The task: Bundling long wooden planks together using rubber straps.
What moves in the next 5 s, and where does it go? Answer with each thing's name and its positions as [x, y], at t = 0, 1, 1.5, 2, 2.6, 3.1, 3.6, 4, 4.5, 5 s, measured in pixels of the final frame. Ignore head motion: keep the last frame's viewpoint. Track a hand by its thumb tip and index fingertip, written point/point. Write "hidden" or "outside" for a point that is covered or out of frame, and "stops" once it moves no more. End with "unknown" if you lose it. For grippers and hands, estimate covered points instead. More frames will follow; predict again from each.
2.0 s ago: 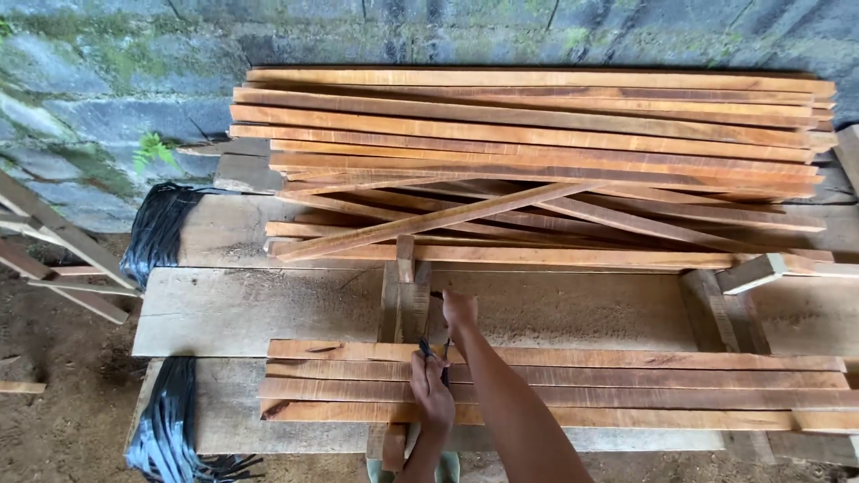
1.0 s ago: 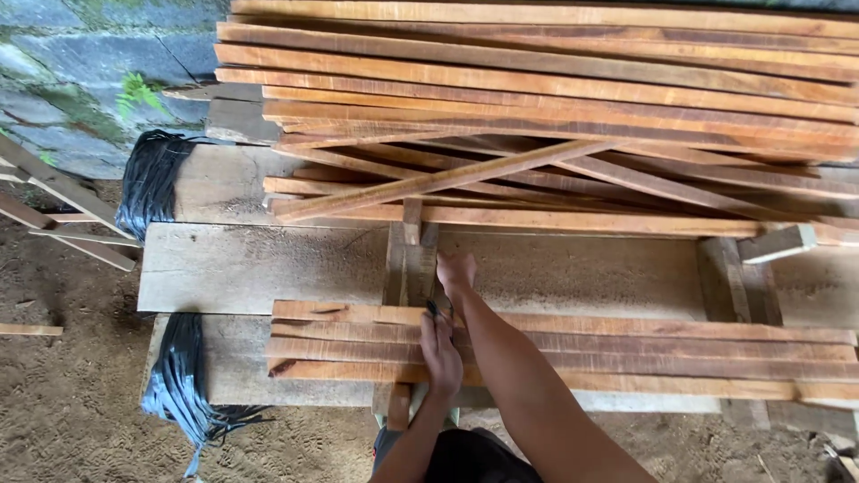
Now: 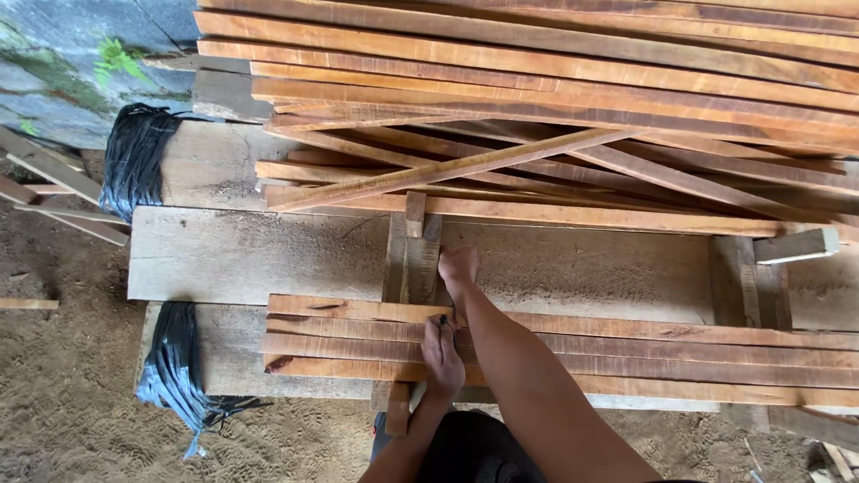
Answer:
black rubber strap: [450, 319] [454, 327] [454, 323] [451, 328] [450, 316] [445, 318] [452, 322] [450, 325] [449, 313] [455, 339]
left hand: [441, 322]/[454, 332] [446, 333]/[461, 345] [446, 330]/[460, 343] [443, 339]/[456, 348] [449, 323]/[458, 322] [443, 328]/[456, 337] [446, 335]/[460, 346] [450, 331]/[456, 335] [442, 323]/[452, 327] [442, 283]/[441, 288]
right hand: [446, 249]/[447, 269] [452, 252]/[451, 269] [445, 251]/[445, 269] [457, 256]/[453, 274] [448, 246]/[451, 263] [448, 254]/[447, 271] [449, 253]/[447, 271] [449, 254]/[449, 271] [466, 251]/[460, 270] [487, 293]/[490, 307]

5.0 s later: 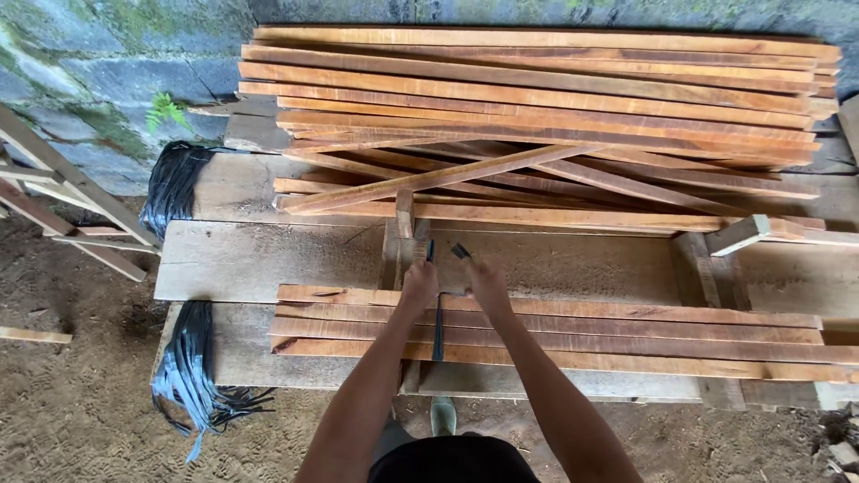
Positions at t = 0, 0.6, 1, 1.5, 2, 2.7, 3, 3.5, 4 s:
left hand: [429, 270]/[429, 276] [426, 258]/[441, 271] [424, 267]/[426, 263] [438, 275]/[434, 290] [441, 277]/[439, 283] [440, 282]/[436, 275] [442, 293]/[440, 285] [442, 290]/[436, 287] [431, 283]/[435, 278]
right hand: [464, 266]/[468, 281] [438, 309]/[436, 292] [436, 311]/[435, 290] [435, 314]/[434, 293] [439, 313]/[436, 294] [453, 277]/[449, 276] [433, 261]/[439, 277] [423, 240]/[428, 230] [434, 284]/[439, 274]

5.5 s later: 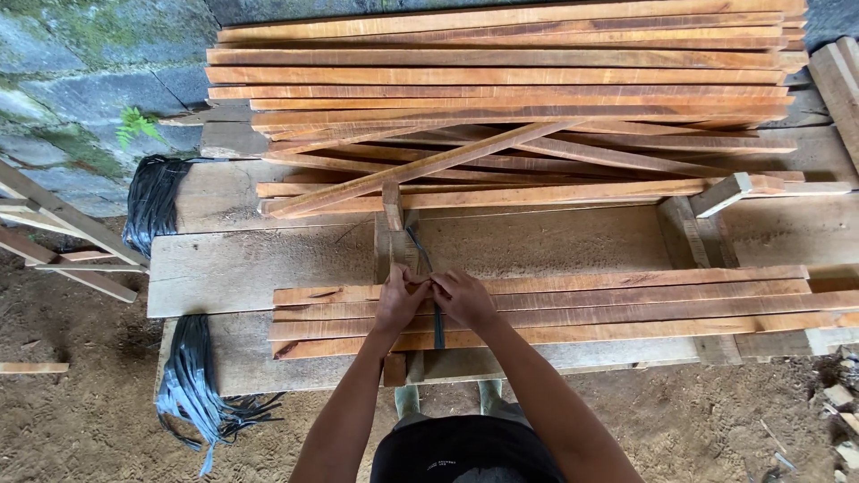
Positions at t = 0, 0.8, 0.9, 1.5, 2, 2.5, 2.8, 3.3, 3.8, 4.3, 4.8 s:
left hand: [429, 280]/[411, 276] [432, 283]/[421, 278] [435, 287]/[429, 279] [439, 288]/[432, 280] [433, 282]/[429, 282] [432, 296]/[428, 293] [429, 291]/[424, 291] [431, 285]/[428, 282] [431, 279]/[431, 277] [434, 282]/[431, 282] [430, 282]/[429, 290]
right hand: [436, 284]/[434, 279] [438, 275]/[443, 287] [436, 279]/[452, 291] [433, 276]/[449, 288] [437, 273]/[448, 286] [442, 275]/[446, 272] [443, 270]/[445, 270] [445, 269]/[444, 268] [444, 264]/[442, 264] [438, 266]/[440, 263] [439, 269]/[441, 267]

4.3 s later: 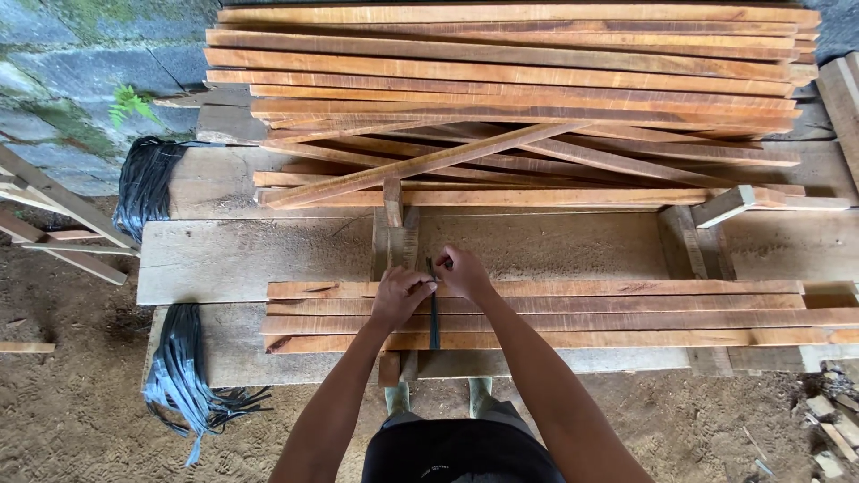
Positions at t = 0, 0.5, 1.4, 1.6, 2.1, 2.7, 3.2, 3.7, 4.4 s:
left hand: [433, 283]/[430, 283] [428, 282]/[427, 290] [426, 281]/[421, 295] [428, 284]/[422, 296] [427, 281]/[422, 291] [430, 281]/[422, 295] [385, 281]/[388, 281] [357, 295]/[343, 276] [347, 299]/[339, 286]
right hand: [437, 266]/[439, 263] [437, 269]/[439, 267] [435, 249]/[433, 243] [436, 250]/[433, 242] [442, 253]/[441, 244] [442, 259]/[447, 256] [506, 255]/[515, 256] [476, 284]/[489, 287] [475, 286]/[491, 292]

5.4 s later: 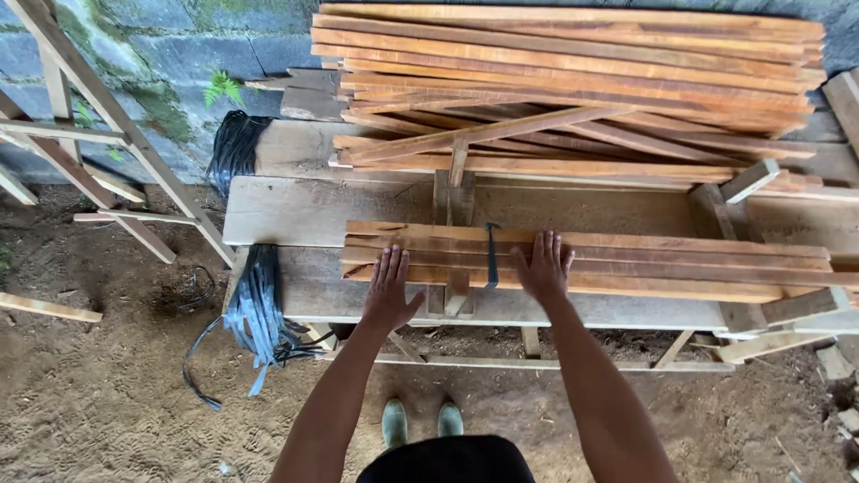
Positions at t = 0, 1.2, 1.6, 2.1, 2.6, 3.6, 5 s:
black rubber strap: hidden hidden hidden hidden [269, 275] [356, 276] [518, 249]
left hand: [423, 297]/[405, 251] [396, 294]/[407, 263] [287, 273]/[283, 270] [274, 278]/[269, 279] [272, 266]/[280, 268] [363, 264]/[363, 262] [448, 210]/[468, 213]
right hand: [515, 249]/[540, 231] [447, 245]/[465, 243] [441, 249]/[461, 242] [444, 249]/[460, 250] [445, 249]/[459, 252] [404, 249]/[402, 255] [629, 298]/[618, 306]

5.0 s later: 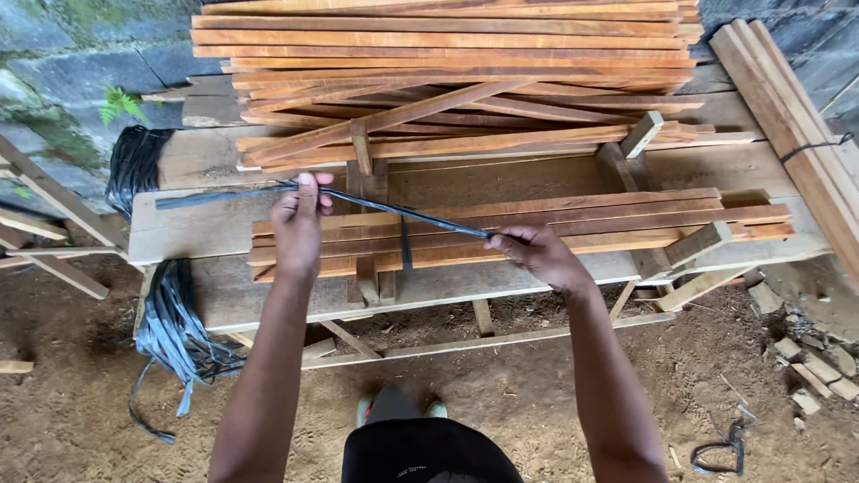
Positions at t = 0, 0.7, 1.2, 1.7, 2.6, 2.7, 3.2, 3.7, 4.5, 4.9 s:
black rubber strap: [383, 207] [382, 166] [397, 117] [428, 112] [561, 107] [566, 106] [570, 118] [584, 128] [584, 142] [594, 157]
left hand: [303, 177]/[330, 179] [282, 141]/[308, 159] [307, 94]/[326, 100] [447, 112]/[454, 112] [513, 92]/[522, 92] [512, 91]/[522, 91] [484, 103]/[491, 101] [506, 123]/[510, 127] [546, 139]/[545, 136] [538, 154]/[532, 153]
right hand: [496, 239]/[489, 248] [535, 192]/[530, 192] [549, 146]/[556, 143] [455, 136]/[460, 103] [615, 124]/[607, 128] [629, 126]/[621, 128] [662, 133]/[656, 131] [671, 136]/[672, 138] [580, 137]/[573, 136] [601, 158]/[598, 158]

